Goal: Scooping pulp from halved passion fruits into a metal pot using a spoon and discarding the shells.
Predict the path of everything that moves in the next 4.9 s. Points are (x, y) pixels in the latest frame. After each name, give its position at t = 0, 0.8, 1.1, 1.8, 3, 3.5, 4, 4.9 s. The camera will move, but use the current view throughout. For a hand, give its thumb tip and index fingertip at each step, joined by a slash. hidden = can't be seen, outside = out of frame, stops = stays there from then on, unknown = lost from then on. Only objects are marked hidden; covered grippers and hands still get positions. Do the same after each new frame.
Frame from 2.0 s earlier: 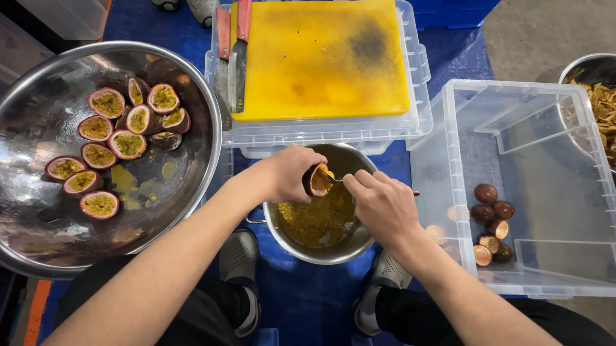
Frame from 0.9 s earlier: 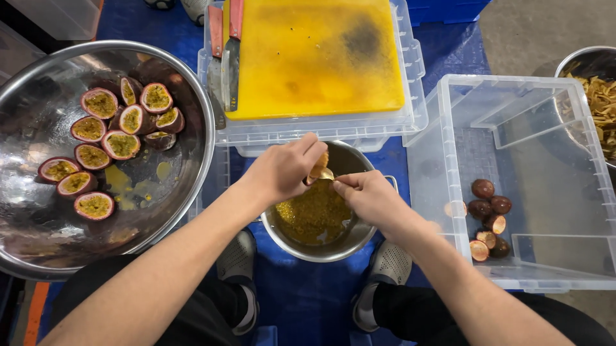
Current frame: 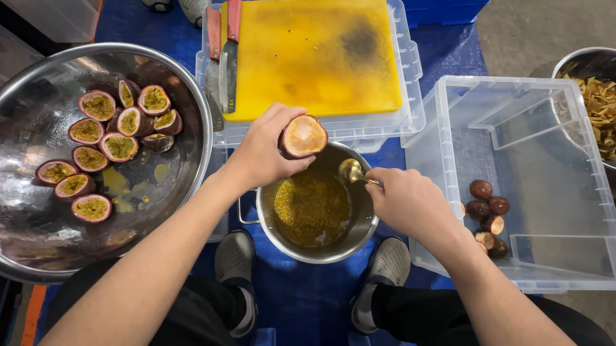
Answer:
gold metal spoon: (358, 175) (331, 237) (323, 255) (318, 233) (315, 137) (337, 145) (332, 165) (329, 175)
passion fruit half: (303, 136) (503, 231) (475, 227) stops
passion fruit half: (91, 209) (91, 209) (91, 209) (88, 211) (285, 146) (323, 154) (318, 166) (316, 176)
left hand: (311, 162)/(306, 115) (500, 231)/(469, 179) (302, 128)/(297, 113) (125, 206)/(57, 188) (305, 166)/(296, 122) (334, 176)/(330, 136) (318, 190)/(324, 146) (308, 193)/(336, 158)
right hand: (372, 186)/(368, 178) (328, 271)/(325, 269) (341, 262)/(338, 263) (355, 234)/(335, 231) (350, 165)/(333, 143) (373, 174)/(351, 151) (370, 183)/(343, 171) (371, 190)/(340, 179)

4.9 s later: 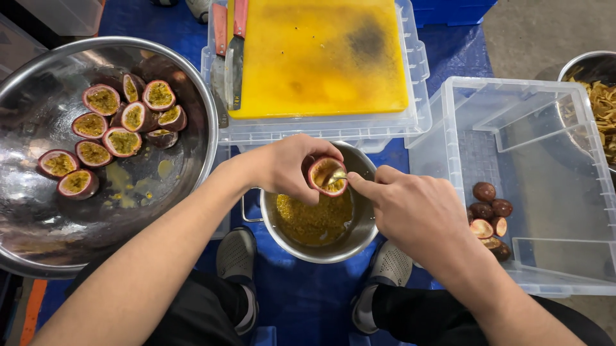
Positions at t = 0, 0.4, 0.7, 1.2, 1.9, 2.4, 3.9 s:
gold metal spoon: (340, 176) (346, 172) (342, 177) (347, 161) (342, 170) (339, 169) (360, 185)
passion fruit half: (327, 176) (328, 181) (325, 175) (330, 170) (320, 169) (325, 162) (320, 160)
left hand: (318, 193)/(346, 159) (318, 203)/(343, 175) (315, 199)/(336, 168) (331, 192)/(346, 155) (310, 180)/(324, 158) (319, 173)/(325, 151) (317, 182)/(324, 142)
right hand: (383, 192)/(350, 180) (390, 190)/(360, 174) (378, 198)/(355, 177) (375, 179)/(356, 170) (373, 193)/(355, 175) (361, 192)/(349, 180) (391, 203)/(368, 190)

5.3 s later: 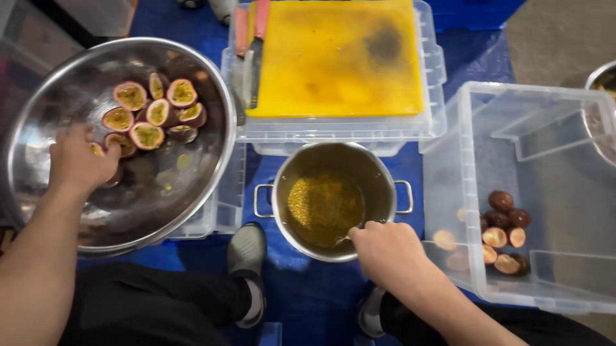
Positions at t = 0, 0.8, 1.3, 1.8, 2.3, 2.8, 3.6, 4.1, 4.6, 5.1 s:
gold metal spoon: (345, 238) (335, 201) (338, 146) (334, 168) (343, 166) (353, 175) (345, 174) (341, 192) (358, 176) (350, 183)
passion fruit half: (104, 167) (95, 145) (300, 155) (320, 180) (333, 175) (344, 165) (334, 169) (329, 180) (332, 173) (337, 173)
left hand: (111, 143)/(92, 128) (129, 161)/(94, 143) (305, 183)/(304, 130) (306, 193)/(342, 167) (327, 194)/(347, 158) (331, 169)/(354, 153) (323, 191)/(353, 154) (319, 198)/(338, 180) (327, 193)/(336, 160) (332, 195)/(345, 159)
right hand: (373, 248)/(364, 247) (355, 206)/(351, 208) (375, 180)/(351, 146) (389, 191)/(354, 163) (382, 190)/(354, 164) (367, 183)/(355, 178) (359, 187)/(352, 175) (370, 201)/(351, 194) (374, 189)/(360, 183) (366, 191)/(354, 188)

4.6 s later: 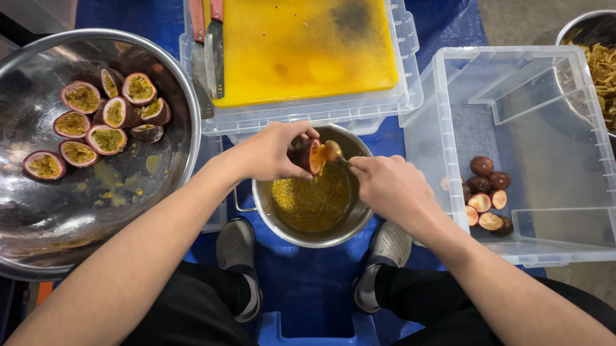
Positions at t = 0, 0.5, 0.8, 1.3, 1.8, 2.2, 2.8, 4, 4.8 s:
gold metal spoon: (340, 158) (332, 165) (335, 162) (335, 155) (335, 167) (334, 163) (356, 127) (338, 155) (450, 47)
passion fruit half: (311, 157) (316, 156) (316, 157) (308, 158) (316, 155) (319, 154) (324, 153) (277, 108) (417, 172)
left hand: (310, 178)/(315, 143) (315, 180)/(324, 140) (318, 180)/(319, 147) (313, 183)/(311, 143) (305, 165)/(312, 150) (305, 159)/(318, 151) (320, 167)/(327, 148) (280, 136)/(275, 89) (439, 184)/(413, 166)
right hand: (357, 169)/(343, 164) (349, 172)/(337, 170) (361, 175)/(343, 170) (358, 166)/(345, 163) (342, 176)/(335, 176) (343, 172)/(333, 173) (330, 154)/(343, 150) (332, 180)/(337, 182) (429, 73)/(429, 92)

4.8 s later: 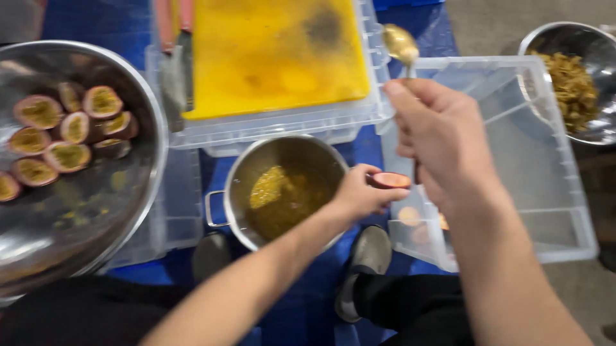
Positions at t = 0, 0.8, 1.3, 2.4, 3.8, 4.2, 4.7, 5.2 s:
gold metal spoon: (406, 60) (322, 98) (276, 126) (267, 151) (301, 157) (297, 164) (296, 175) (294, 167)
passion fruit half: (75, 128) (66, 124) (62, 122) (237, 165) (286, 151) (290, 155) (288, 170) (281, 163)
left hand: (409, 193)/(385, 175) (91, 126)/(50, 125) (102, 126)/(61, 119) (259, 202)/(281, 159) (284, 157)/(298, 136) (282, 166)/(299, 138) (278, 183)/(292, 162) (279, 190)/(283, 163)
right hand: (389, 85)/(389, 104) (343, 119)/(331, 114) (289, 148)/(289, 140) (319, 170)/(278, 141) (313, 166)/(312, 161) (305, 171)/(296, 178) (328, 187)/(311, 183) (323, 183)/(312, 187)

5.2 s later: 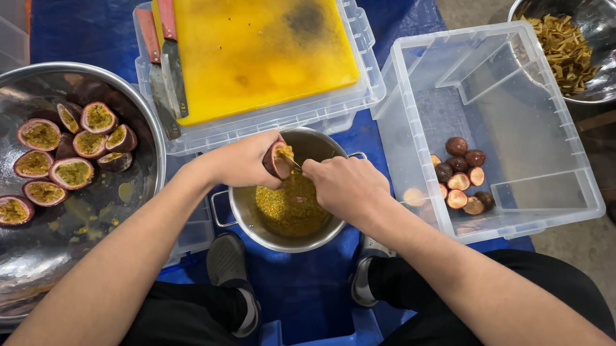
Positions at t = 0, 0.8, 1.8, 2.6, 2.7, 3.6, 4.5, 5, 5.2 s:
gold metal spoon: (293, 162) (302, 160) (295, 167) (302, 165) (300, 167) (295, 177) (288, 223) (297, 204) (299, 176)
passion fruit half: (279, 160) (275, 169) (279, 167) (273, 155) (275, 156) (288, 162) (293, 180) (283, 173) (272, 164)
left hand: (281, 186)/(282, 159) (290, 196)/(285, 194) (286, 191)/(286, 163) (282, 177)/(287, 156) (281, 179)/(287, 156) (288, 196)/(300, 146) (285, 209)/(303, 160) (280, 198)/(294, 163) (273, 186)/(287, 153)
right hand: (323, 174)/(313, 180) (326, 174)/(318, 178) (319, 172)/(317, 181) (311, 174)/(317, 181) (309, 175)/(311, 182) (297, 194)/(286, 185) (311, 204)/(307, 201) (316, 186)/(315, 183) (307, 173)/(309, 165)

